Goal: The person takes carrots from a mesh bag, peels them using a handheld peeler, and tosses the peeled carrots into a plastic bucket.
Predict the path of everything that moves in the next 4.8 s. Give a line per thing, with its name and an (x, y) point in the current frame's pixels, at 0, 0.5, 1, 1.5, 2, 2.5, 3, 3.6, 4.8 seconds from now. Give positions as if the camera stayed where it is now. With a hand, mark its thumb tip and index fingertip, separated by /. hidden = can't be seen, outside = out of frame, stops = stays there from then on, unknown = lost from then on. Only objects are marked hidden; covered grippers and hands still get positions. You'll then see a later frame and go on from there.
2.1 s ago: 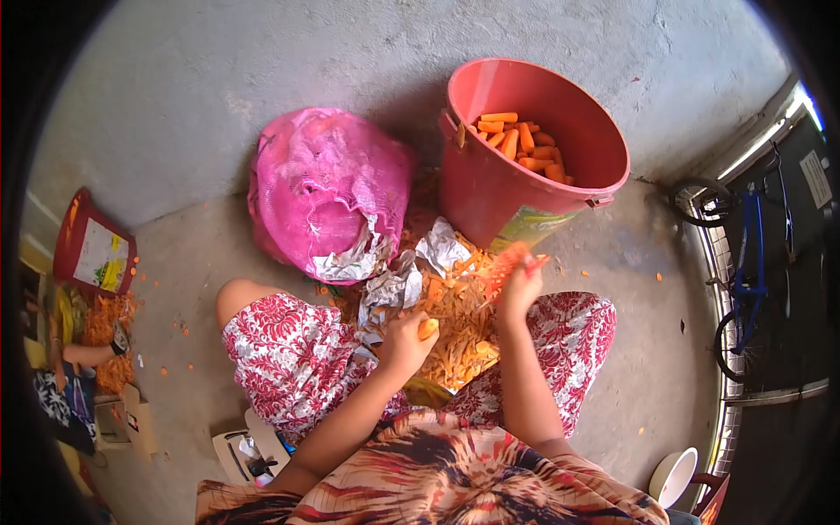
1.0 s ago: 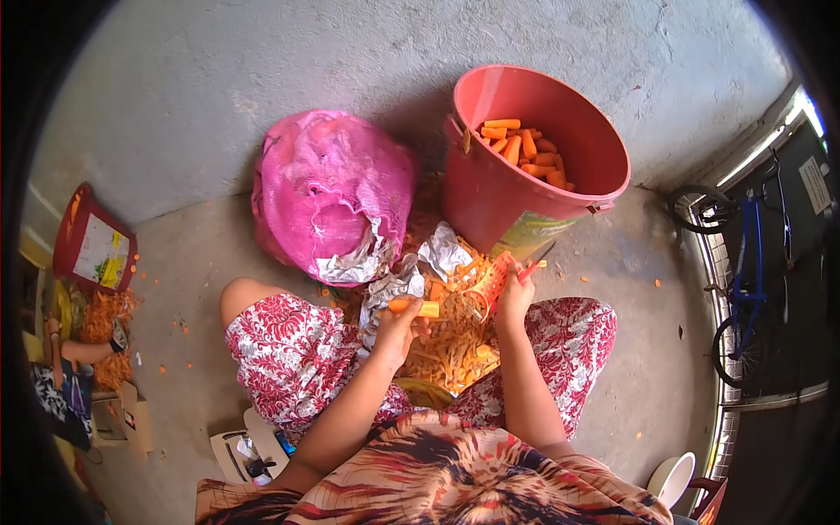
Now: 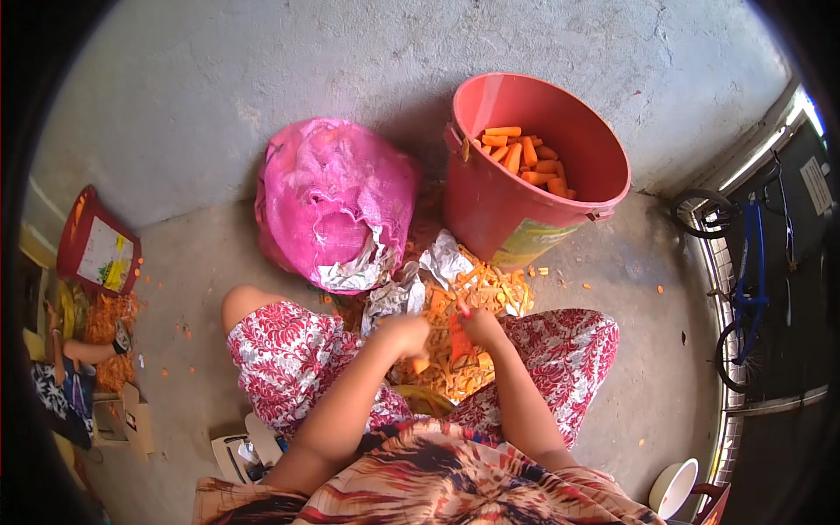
small peeled carrot: (419, 361) (574, 157) (570, 197) (570, 197) (570, 197) (570, 197) (570, 197) (570, 197) hidden
orange plastic peeler: (459, 337) (476, 329) (480, 294) (459, 288) (451, 288) (461, 266) (464, 260) (461, 251) (515, 291)
red-handled knife: (461, 306) (467, 290) (468, 264) (442, 263) (433, 264) (458, 241) (471, 234) (472, 227) (558, 252)
left hand: (421, 363)/(412, 350) (386, 245)/(381, 240) (324, 195)/(323, 192) (327, 225)/(322, 220) (319, 220)/(313, 221) (320, 214)/(313, 213) (321, 212)/(313, 211) (313, 210)/(305, 208) (435, 315)/(455, 309)
right hand: (463, 321)/(464, 321) (475, 309)/(476, 309) (473, 270)/(483, 275) (454, 268)/(459, 271) (446, 271)/(451, 268) (460, 246)/(467, 250) (465, 239)/(473, 245) (463, 229)/(472, 236) (528, 258)/(516, 255)

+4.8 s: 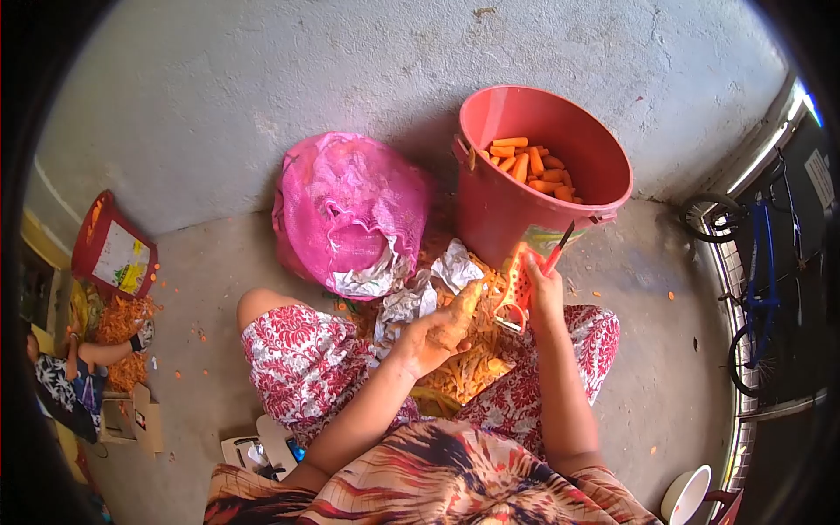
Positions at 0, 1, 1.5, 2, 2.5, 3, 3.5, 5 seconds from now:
large thick carrot: (462, 307) (459, 325) (457, 336) (450, 348) (453, 354) (454, 356) (458, 368) (453, 362)
orange plastic peeler: (518, 287) (483, 313) (480, 317) (485, 306) (472, 325) (487, 307) (477, 325) (470, 333)
red-handled knife: (558, 249) (531, 274) (528, 281) (536, 272) (518, 288) (536, 273) (519, 291) (519, 302)
left hand: (442, 308)/(461, 304) (451, 317)/(476, 312) (453, 321)/(476, 321) (439, 325)/(461, 327) (450, 327)/(471, 328) (447, 330)/(466, 335) (452, 342)/(475, 352) (446, 326)/(470, 332)
right hand: (530, 256)/(519, 254) (500, 278)/(496, 291) (497, 286)/(498, 302) (503, 273)/(497, 284) (489, 291)/(491, 306) (505, 276)/(499, 284) (493, 294)/(495, 307) (490, 301)/(495, 321)

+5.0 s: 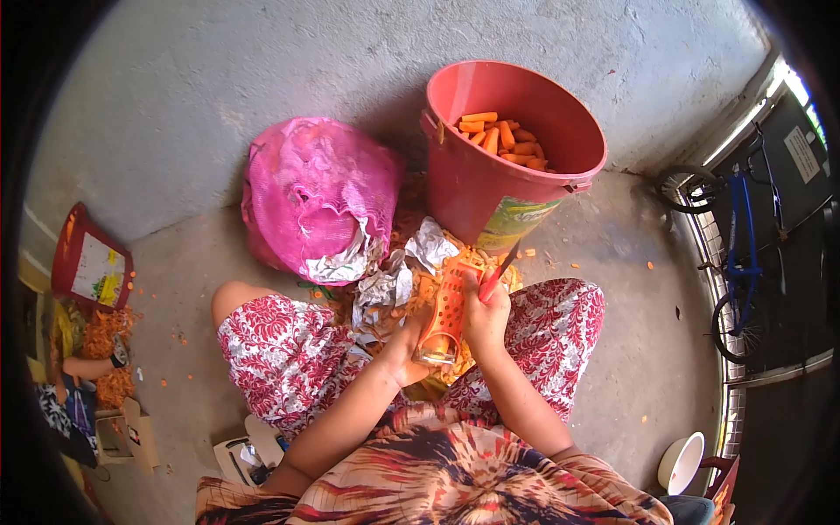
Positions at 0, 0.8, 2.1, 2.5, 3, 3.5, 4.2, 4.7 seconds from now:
large thick carrot: (434, 341) (426, 327) (436, 336) (434, 315) (438, 313) (439, 307) (435, 326) (429, 324)
orange plastic peeler: (449, 308) (448, 297) (501, 254) (457, 296) (459, 296) (461, 293) (452, 293) (445, 291)
red-handled knife: (497, 273) (498, 261) (548, 233) (514, 262) (518, 268) (508, 256) (506, 258) (490, 246)
left hand: (423, 303)/(449, 308) (420, 301)/(443, 305) (422, 317)/(447, 329) (427, 297)/(450, 299) (433, 300)/(452, 300) (424, 295)/(447, 300) (430, 296)/(452, 295) (417, 288)/(441, 292)
right hand: (468, 274)/(474, 294) (467, 263)/(463, 276) (525, 232)/(520, 236) (483, 260)/(473, 269) (485, 264)/(477, 275) (478, 260)/(472, 267) (464, 262)/(468, 257) (451, 258)/(457, 265)

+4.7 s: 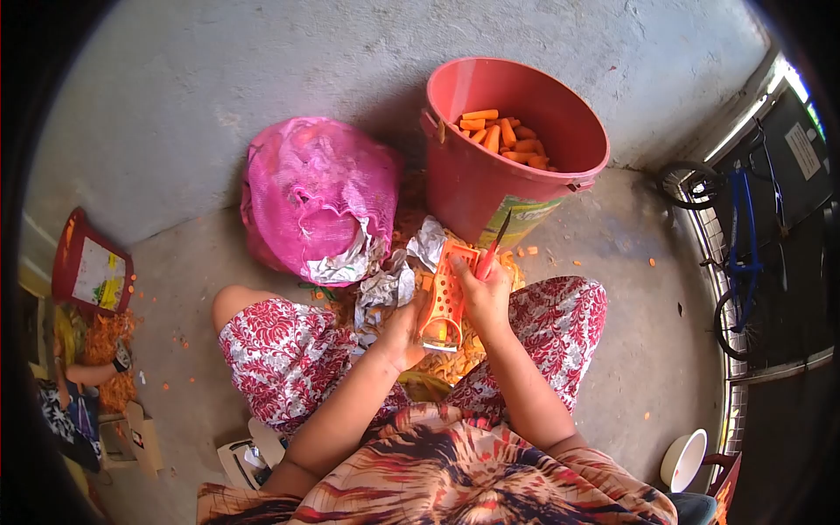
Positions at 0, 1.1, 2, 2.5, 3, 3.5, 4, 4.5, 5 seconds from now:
large thick carrot: (432, 327) (437, 334) (437, 328) (428, 345) (426, 330) (435, 334) (426, 340) (427, 332) (433, 334)
orange plastic peeler: (448, 294) (517, 254) (508, 258) (447, 306) (473, 280) (450, 303) (449, 299) (481, 269) (446, 301)
red-handled knife: (493, 248) (562, 232) (550, 243) (497, 268) (525, 248) (502, 263) (496, 259) (531, 244) (494, 260)
left hand: (420, 290)/(444, 295) (424, 309)/(454, 321) (421, 302)/(450, 314) (419, 302)/(444, 308) (419, 305)/(441, 312) (426, 294)/(450, 301) (422, 300)/(447, 310) (417, 304)/(442, 313) (422, 294)/(446, 297)
right hand: (454, 261)/(460, 267) (525, 234)/(529, 229) (519, 241)/(521, 241) (455, 277)/(461, 271) (483, 256)/(487, 245) (468, 269)/(469, 266) (457, 272)/(461, 268) (493, 246)/(497, 239) (456, 272)/(457, 269)

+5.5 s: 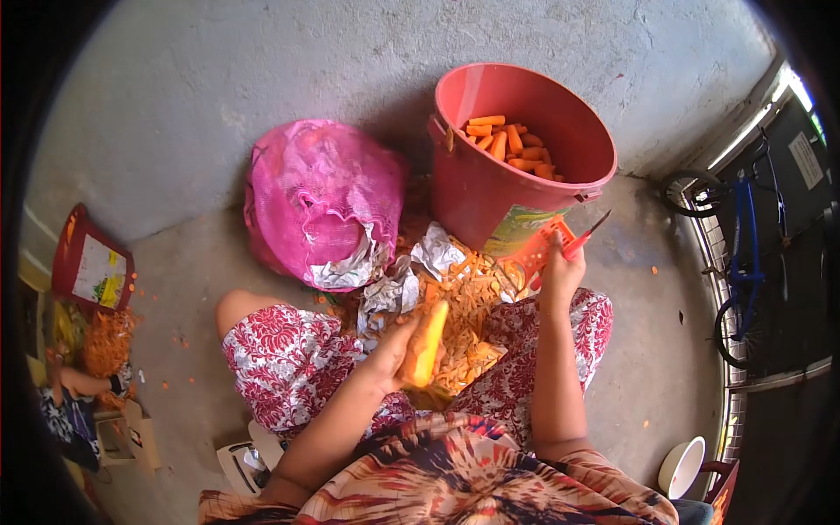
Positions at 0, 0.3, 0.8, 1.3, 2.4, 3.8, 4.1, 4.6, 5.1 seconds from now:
large thick carrot: (425, 343) (430, 339) (437, 349) (443, 344) (438, 348) (416, 339) (414, 326) (433, 334) (433, 320)
orange plastic peeler: (535, 257) (449, 309) (518, 258) (488, 274) (480, 287) (487, 327) (457, 360) (461, 366) (469, 325)
red-handled knife: (584, 236) (501, 270) (566, 234) (532, 248) (532, 256) (501, 296) (453, 327) (458, 330) (487, 299)
left hand: (415, 315)/(438, 334) (432, 304)/(451, 304) (432, 321)/(457, 335) (433, 314)/(461, 330) (456, 359)/(448, 321) (419, 355)/(410, 334) (410, 339)/(404, 319) (448, 344)/(442, 328) (442, 335)/(438, 308)
right hand: (554, 234)/(552, 236) (460, 280)/(466, 280) (533, 236)/(533, 236) (502, 254)/(504, 260) (496, 261)/(496, 264) (492, 314)/(487, 305) (454, 348)/(449, 340) (454, 339)/(457, 338) (477, 310)/(477, 308)

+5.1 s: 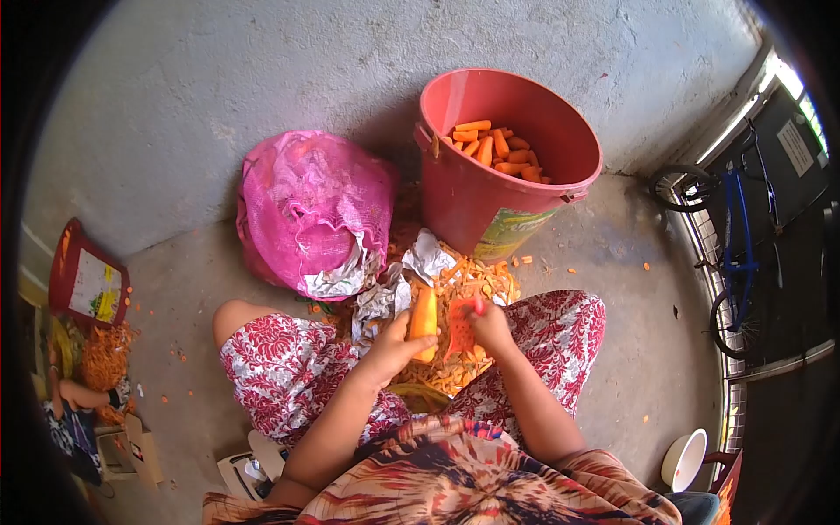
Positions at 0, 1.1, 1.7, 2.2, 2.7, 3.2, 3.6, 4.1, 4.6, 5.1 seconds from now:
large thick carrot: (424, 324) (431, 345) (420, 317) (426, 324) (429, 336) (426, 335) (423, 335) (442, 331) (420, 316) (412, 312)
orange plastic peeler: (461, 328) (479, 293) (461, 345) (480, 319) (464, 321) (453, 312) (447, 311) (475, 298) (467, 326) (443, 357)
red-handled knife: (478, 302) (524, 271) (463, 298) (488, 290) (479, 295) (500, 288) (487, 302) (521, 281) (478, 298) (433, 323)
left hand: (433, 339)/(429, 313) (444, 363)/(442, 341) (437, 333)/(423, 303) (431, 340)/(417, 319) (425, 349)/(416, 329) (436, 357)/(430, 324) (433, 349)/(430, 319) (443, 349)/(428, 319) (423, 342)/(412, 306) (422, 336)/(409, 304)
right hand: (468, 313)/(468, 312) (498, 272)/(503, 270) (447, 311)/(438, 315) (478, 292)/(464, 301) (464, 296)/(448, 298) (475, 291)/(478, 296) (466, 295)/(476, 307) (503, 276)/(506, 288) (472, 316)/(462, 305) (444, 344)/(440, 336)

